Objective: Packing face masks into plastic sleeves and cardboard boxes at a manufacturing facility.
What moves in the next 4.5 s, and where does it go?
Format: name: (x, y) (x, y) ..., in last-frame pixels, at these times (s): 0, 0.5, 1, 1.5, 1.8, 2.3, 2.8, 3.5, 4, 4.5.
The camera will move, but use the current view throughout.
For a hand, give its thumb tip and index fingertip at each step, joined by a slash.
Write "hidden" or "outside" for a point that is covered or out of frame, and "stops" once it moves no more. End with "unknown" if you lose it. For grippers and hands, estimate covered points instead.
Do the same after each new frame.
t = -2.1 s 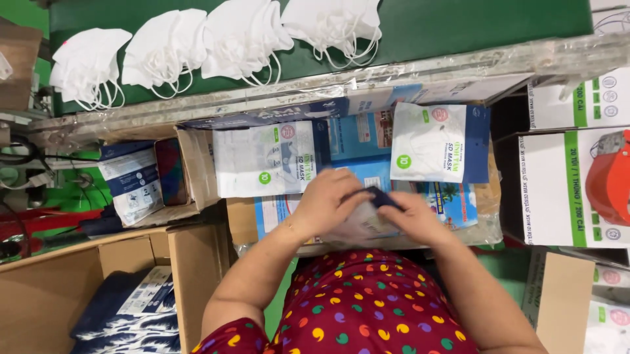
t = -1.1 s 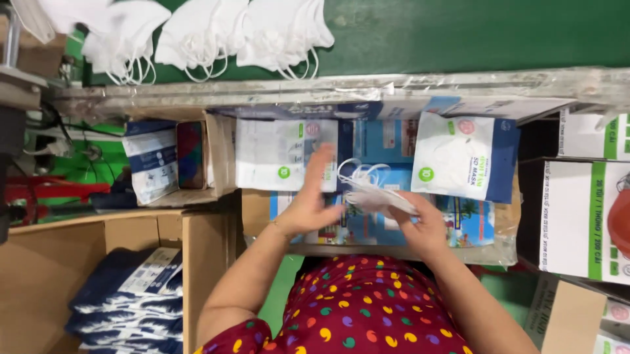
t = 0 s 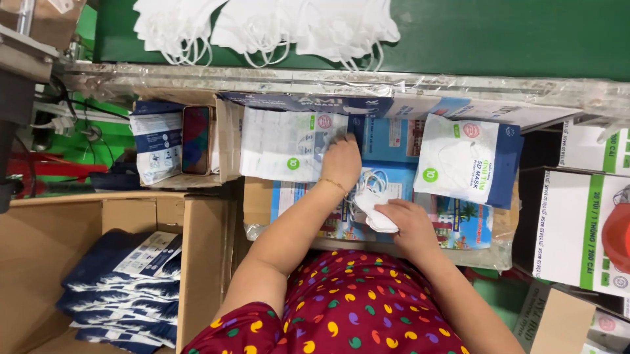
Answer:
white and navy mask pouch: (315, 146) (357, 171) (371, 221) (383, 224) (398, 231) (467, 181) hidden hidden hidden hidden
stack of filled mask pouches: hidden hidden hidden hidden hidden (477, 188) (517, 261) outside outside outside
white and green cardboard box: (573, 323) (573, 323) (573, 323) (573, 323) (573, 323) (573, 323) (573, 323) (573, 323) (573, 323) outside
bundle of white masks: (376, 205) (399, 195) (407, 198) hidden hidden hidden hidden hidden hidden hidden
left hand: (349, 149)/(347, 141) (368, 192)/(360, 191) (383, 181)/(380, 172) (394, 202)/(394, 193) (405, 216)/(401, 208) (445, 184)/(429, 152) (429, 239)/(448, 221) outside/(617, 322) (552, 339)/(548, 315) (607, 353)/(624, 329)
right hand: (391, 225)/(378, 205) (395, 191)/(402, 184) (401, 218)/(394, 207) (408, 221)/(416, 195) (419, 221)/(417, 214) (494, 194)/(524, 179) (473, 276)/(566, 259) outside (620, 350)/outside outside

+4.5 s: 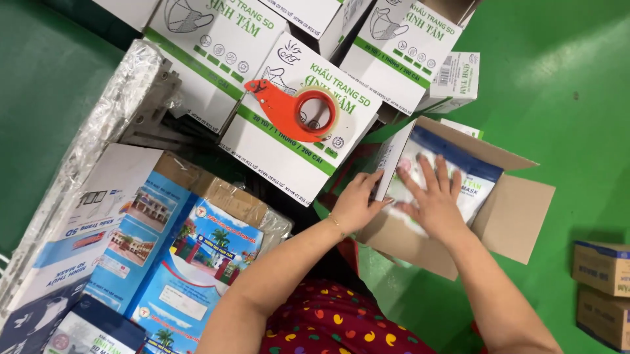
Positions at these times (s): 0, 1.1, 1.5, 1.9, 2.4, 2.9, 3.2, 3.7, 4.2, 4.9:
stack of filled mask pouches: (443, 182) (451, 171) (451, 171) (448, 165) hidden hidden hidden hidden hidden hidden
white and green cardboard box: (448, 197) (442, 187) (438, 173) (436, 179) (436, 186) (432, 191) (431, 182) (448, 189) (423, 189) (424, 186)
orange tape dispenser: (295, 108) (295, 108) (295, 108) (295, 108) (295, 108) (295, 108) (295, 108) (354, 124) (466, 192) (460, 187)
left hand: (389, 203)/(382, 170) (402, 198)/(414, 182) (403, 193)/(382, 151) (397, 184)/(381, 152) (401, 188)/(400, 153) (406, 186)/(399, 150) (406, 184)/(399, 149) (406, 185)/(404, 170) (411, 169)/(416, 173) (418, 163)/(422, 173)
right hand: (398, 205)/(402, 170) (409, 265)/(410, 209) (439, 191)/(474, 156) (469, 197)/(490, 182) (446, 160)/(457, 156) (487, 177)/(505, 165) (452, 163)/(490, 141) (374, 160)/(371, 114) (483, 198)/(477, 176) (476, 195)/(469, 175)

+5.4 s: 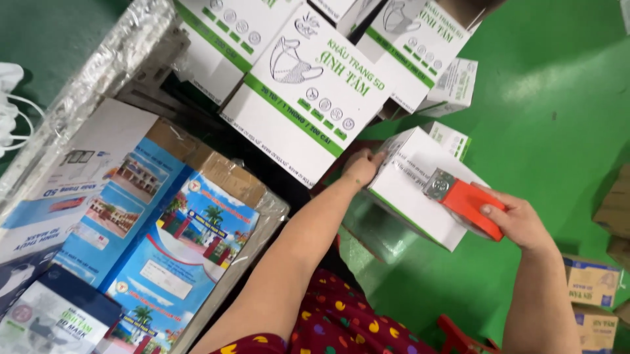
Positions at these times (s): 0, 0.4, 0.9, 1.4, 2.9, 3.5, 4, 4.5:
white and green cardboard box: (421, 187) (435, 188) (441, 190) (442, 179) hidden hidden hidden hidden
orange tape dispenser: (467, 204) (471, 210) (496, 260) (338, 80) (335, 86) stops
empty cardboard box: hidden hidden hidden hidden outside (424, 171) (416, 156) (400, 172)
left hand: (383, 150)/(369, 157) (415, 206)/(420, 156) (414, 202)/(416, 155) (413, 191)/(402, 144) (309, 210)/(317, 176) (409, 210)/(421, 211) (378, 232)/(401, 204) (374, 208)/(389, 192)
right hand: (482, 208)/(476, 189) (494, 216)/(487, 200) (513, 244)/(507, 245) (341, 122)/(331, 88) outside (486, 195)/(488, 176) (451, 204)/(465, 187) (417, 219)/(409, 199)

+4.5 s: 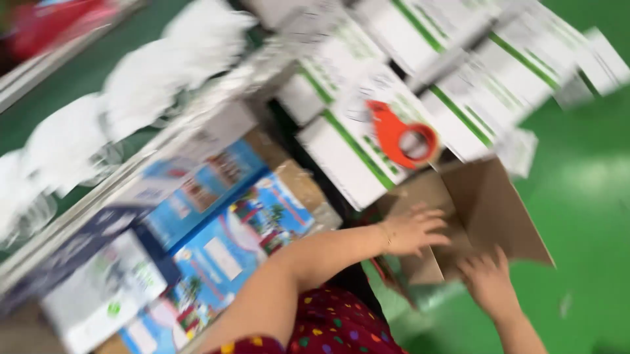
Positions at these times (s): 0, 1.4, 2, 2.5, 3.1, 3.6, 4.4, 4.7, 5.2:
empty cardboard box: (458, 221) (391, 227) stops
bundle of white masks: (207, 39) (278, 200) (347, 193) (278, 208) (278, 204) hidden hidden hidden hidden
bundle of white masks: (144, 88) (144, 88) (144, 88) (144, 88) (144, 88) (144, 88) (180, 59) (207, 102) (234, 231)
white and navy mask pouch: (113, 283) (113, 283) (116, 263) (125, 261) (186, 262) (203, 259) (250, 173) (218, 188) (218, 188)
left hand: (425, 249)/(443, 238) (233, 248)/(206, 202) (178, 237)/(171, 228) (172, 231)/(167, 231) (182, 234)/(173, 222) (208, 229)/(200, 221) (203, 65)/(182, 45) (206, 128)/(213, 118) (240, 255)/(227, 209)
right hand: (463, 277)/(458, 255) (245, 237)/(237, 195) (254, 222)/(242, 210) (238, 232)/(228, 223) (239, 240)/(236, 230) (239, 235)/(232, 229) (276, 179)/(284, 155) (271, 173)/(275, 139) (248, 253)/(245, 208)

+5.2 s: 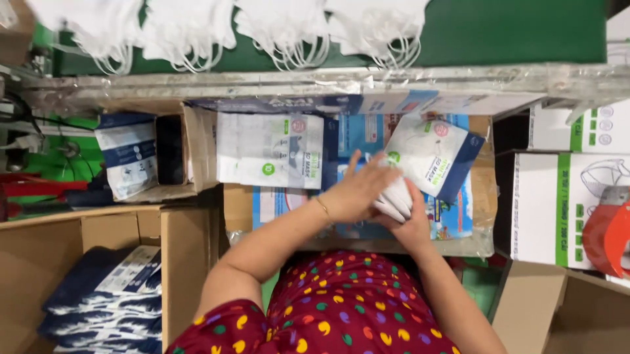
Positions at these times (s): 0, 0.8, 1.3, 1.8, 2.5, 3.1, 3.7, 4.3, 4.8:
bundle of white masks: (392, 195) (388, 186) (375, 208) (388, 206) (394, 183) hidden hidden hidden hidden
bundle of white masks: (378, 25) (378, 25) (378, 25) (378, 25) (378, 25) (378, 25) (378, 25) outside (402, 168)
white and navy mask pouch: (290, 150) (295, 148) (292, 146) (319, 158) (365, 200) (363, 211) (435, 154) (454, 150) (454, 150)
left hand: (374, 214)/(401, 171) (326, 157)/(323, 143) (327, 147)/(321, 140) (354, 169)/(345, 170) (371, 176)/(369, 158) (386, 188)/(378, 181) (402, 162)/(390, 142) (457, 20)/outside (357, 171)/(351, 122)
right hand: (378, 217)/(407, 179) (400, 201)/(397, 181) (380, 214)/(377, 201) (388, 203)/(394, 181) (385, 206)/(386, 191) (387, 198)/(387, 186) (469, 151)/(462, 153) (413, 172)/(438, 141) (405, 182)/(414, 162)

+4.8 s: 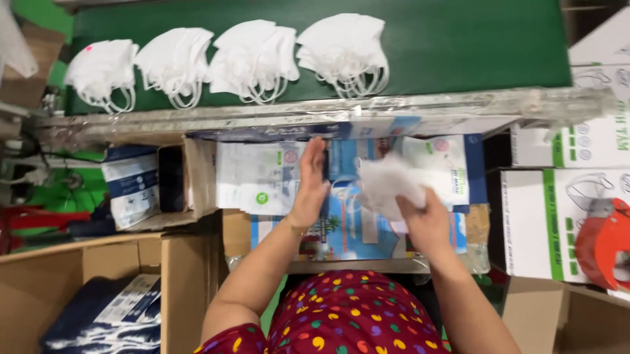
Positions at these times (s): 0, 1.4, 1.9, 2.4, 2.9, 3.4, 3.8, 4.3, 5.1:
bundle of white masks: (392, 189) (373, 203) (369, 208) hidden hidden hidden hidden hidden hidden
bundle of white masks: (343, 49) (343, 49) (343, 49) (343, 49) (433, 44) (429, 91) (351, 222) (409, 264) (361, 213)
white and navy mask pouch: (276, 177) (323, 181) (342, 230) (346, 243) (433, 170) (426, 173) stops
white and navy mask pouch: hidden (291, 181) (291, 181) (291, 181) (291, 181) (291, 181) (291, 181) (297, 177) (315, 179)
left hand: (348, 193)/(341, 149) (342, 207)/(333, 206) (353, 205)/(345, 197) (366, 225)/(359, 219) (446, 97)/(446, 55) (399, 124)/(405, 104) (334, 239)/(342, 195) (330, 196)/(329, 181) (338, 212)/(331, 212)
right hand: (395, 202)/(403, 183) (365, 201)/(370, 197) (367, 229)/(362, 216) (370, 229)/(369, 219) (461, 174)/(456, 177) (457, 181)/(485, 154) (355, 236)/(360, 207) (390, 243)/(386, 228) (364, 208)/(372, 195)

